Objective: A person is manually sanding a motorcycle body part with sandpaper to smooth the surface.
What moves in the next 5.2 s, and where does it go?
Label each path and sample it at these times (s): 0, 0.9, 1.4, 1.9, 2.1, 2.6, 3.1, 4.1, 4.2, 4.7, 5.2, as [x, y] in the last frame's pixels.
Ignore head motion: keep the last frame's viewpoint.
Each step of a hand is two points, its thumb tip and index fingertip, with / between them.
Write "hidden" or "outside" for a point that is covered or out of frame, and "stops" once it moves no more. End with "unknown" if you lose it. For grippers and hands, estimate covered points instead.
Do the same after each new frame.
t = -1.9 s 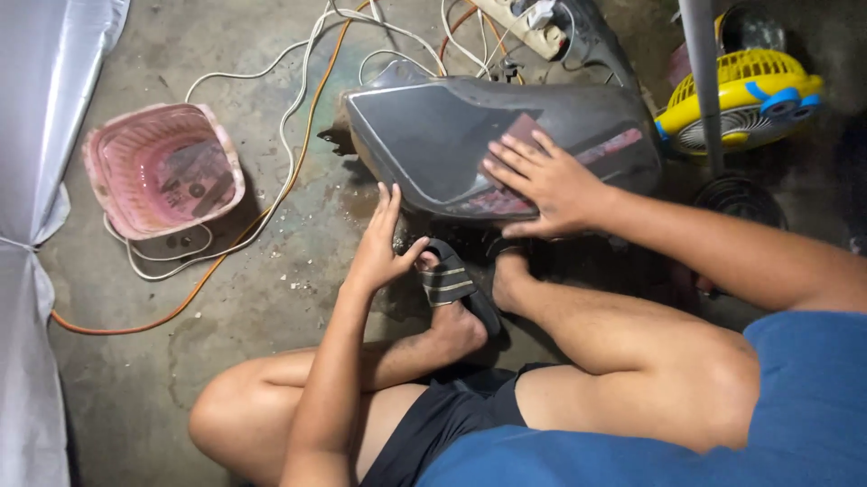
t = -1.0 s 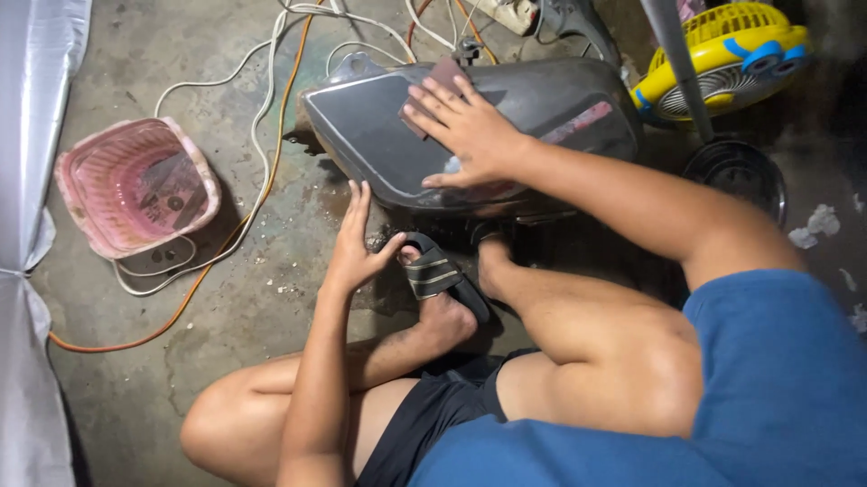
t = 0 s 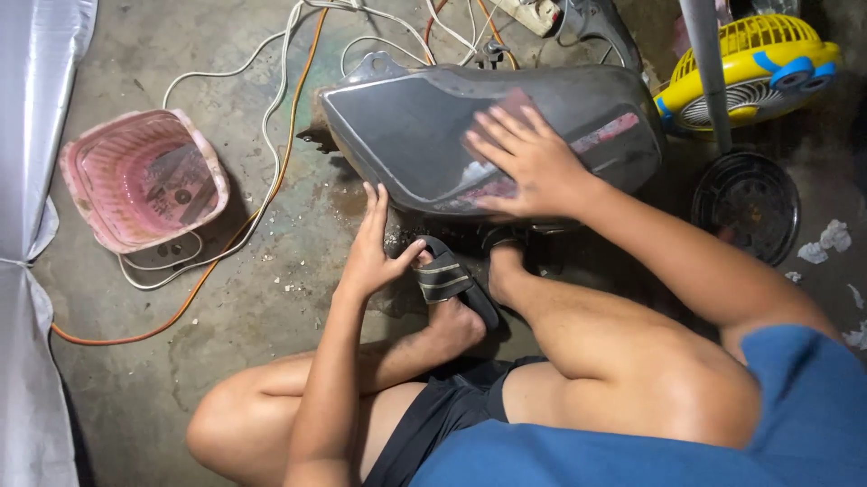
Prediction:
reddish-brown sandpaper piece: [504, 122] [472, 110] [434, 95] [435, 105] [464, 123] [432, 108] [432, 115] [491, 157] [470, 141] [485, 154] [475, 140]
right hand: [478, 206]/[470, 137] [451, 200]/[441, 127] [413, 185]/[402, 111] [414, 194]/[402, 124] [441, 205]/[434, 140] [411, 192]/[402, 127] [413, 199]/[400, 134] [469, 243]/[460, 175] [451, 229]/[438, 162] [467, 243]/[455, 172] [467, 233]/[446, 162]

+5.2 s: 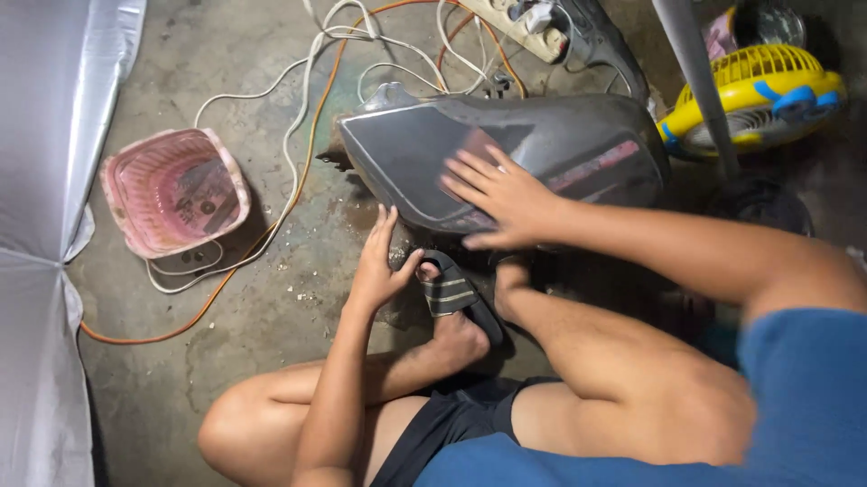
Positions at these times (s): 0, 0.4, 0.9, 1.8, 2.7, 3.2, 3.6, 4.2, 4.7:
reddish-brown sandpaper piece: [473, 160] [393, 114] [423, 128] [471, 160] [439, 126] [475, 156] [459, 136] [454, 144] [416, 121]
left hand: [420, 257]/[395, 208] [416, 260]/[381, 209] [415, 252]/[388, 208] [410, 244]/[383, 205] stops
right hand: [465, 247]/[446, 180] [385, 205]/[364, 136] [403, 209]/[390, 146] [440, 228]/[434, 169] [414, 205]/[406, 141] [446, 228]/[441, 169] [432, 211]/[424, 151] [427, 219]/[420, 159] [395, 196]/[385, 135]

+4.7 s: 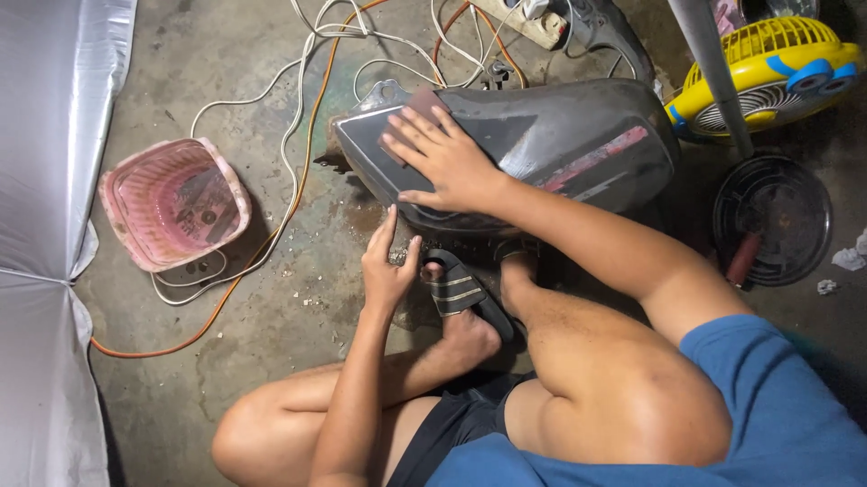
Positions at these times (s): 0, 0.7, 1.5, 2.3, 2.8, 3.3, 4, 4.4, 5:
reddish-brown sandpaper piece: [416, 122] [443, 143] [490, 186] [430, 148] [475, 173] [485, 172] [505, 164] [426, 110] [448, 117]
right hand: [398, 199]/[385, 138] [426, 219]/[412, 161] [470, 257]/[460, 203] [415, 223]/[401, 168] [450, 248]/[443, 189] [464, 248]/[453, 191] [477, 233]/[469, 178] [413, 183]/[398, 126] [428, 189]/[416, 132]

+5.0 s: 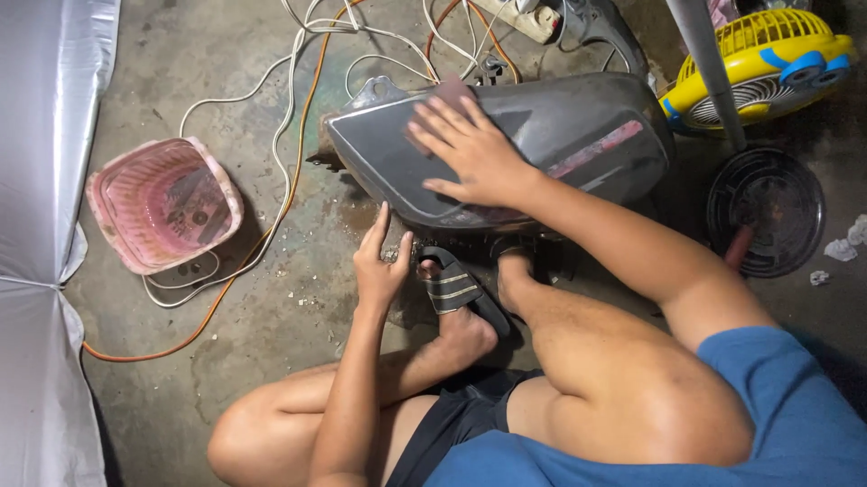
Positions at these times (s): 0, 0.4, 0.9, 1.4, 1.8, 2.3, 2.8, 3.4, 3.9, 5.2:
reddish-brown sandpaper piece: [443, 112] [469, 113] [507, 133] [517, 148] [460, 109] [444, 102] [449, 116] [444, 126] [484, 153] [443, 144]
right hand: [423, 185]/[410, 127] [440, 185]/[434, 126] [474, 205]/[470, 151] [491, 217]/[483, 163] [439, 184]/[427, 129] [421, 179]/[410, 118] [428, 190]/[415, 133] [427, 203]/[413, 147] [464, 229]/[452, 173] [430, 224]/[413, 166]

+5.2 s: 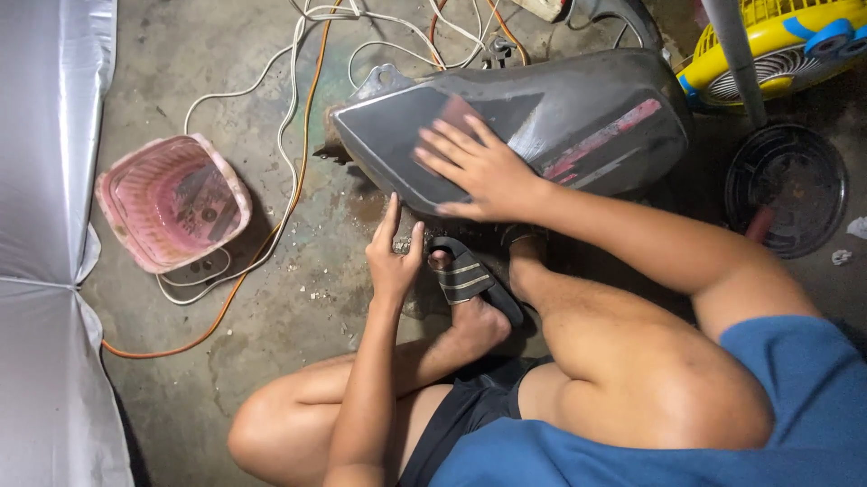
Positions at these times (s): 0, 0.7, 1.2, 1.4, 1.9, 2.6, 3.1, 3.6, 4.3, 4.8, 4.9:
reddish-brown sandpaper piece: [448, 129] [421, 116] [473, 138] [414, 102] [453, 115] [413, 103] [460, 137] [511, 159] [488, 140] [520, 162] [500, 145]
right hand: [436, 212]/[418, 153] [411, 197]/[390, 140] [457, 214]/[442, 159] [403, 182]/[384, 122] [437, 194]/[420, 138] [401, 186]/[379, 125] [448, 213]/[430, 160] [490, 241]/[478, 179] [474, 226]/[456, 165] [502, 244]/[488, 183] [484, 233]/[468, 169]

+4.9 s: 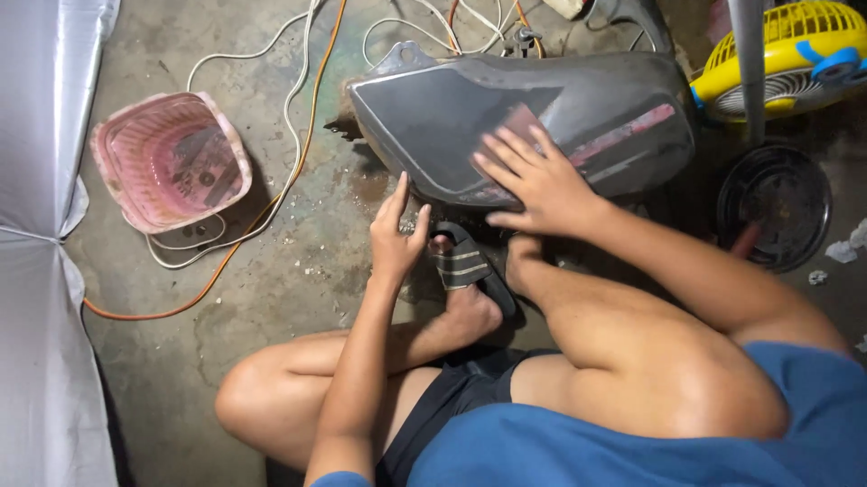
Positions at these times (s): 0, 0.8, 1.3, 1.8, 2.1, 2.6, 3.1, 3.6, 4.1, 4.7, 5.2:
reddish-brown sandpaper piece: [512, 138] [442, 99] [482, 123] [519, 152] [419, 71] [465, 110] [511, 147] [495, 150] [435, 124] [431, 116] [415, 86]
left hand: [427, 210]/[405, 173] [428, 217]/[405, 179] [428, 217]/[403, 178] [429, 218]/[404, 177] [427, 224]/[404, 181] [430, 221]/[406, 179] [425, 213]/[399, 175] [431, 217]/[396, 170] [420, 224]/[386, 174] [420, 226]/[384, 175] [435, 231]/[396, 176]
right hand: [487, 224]/[478, 159] [427, 192]/[410, 121] [469, 210]/[448, 143] [493, 225]/[486, 160] [400, 157]/[384, 87] [448, 195]/[432, 129] [492, 228]/[479, 168] [478, 227]/[462, 169] [426, 203]/[410, 148] [416, 190]/[401, 137] [420, 175]/[392, 116]

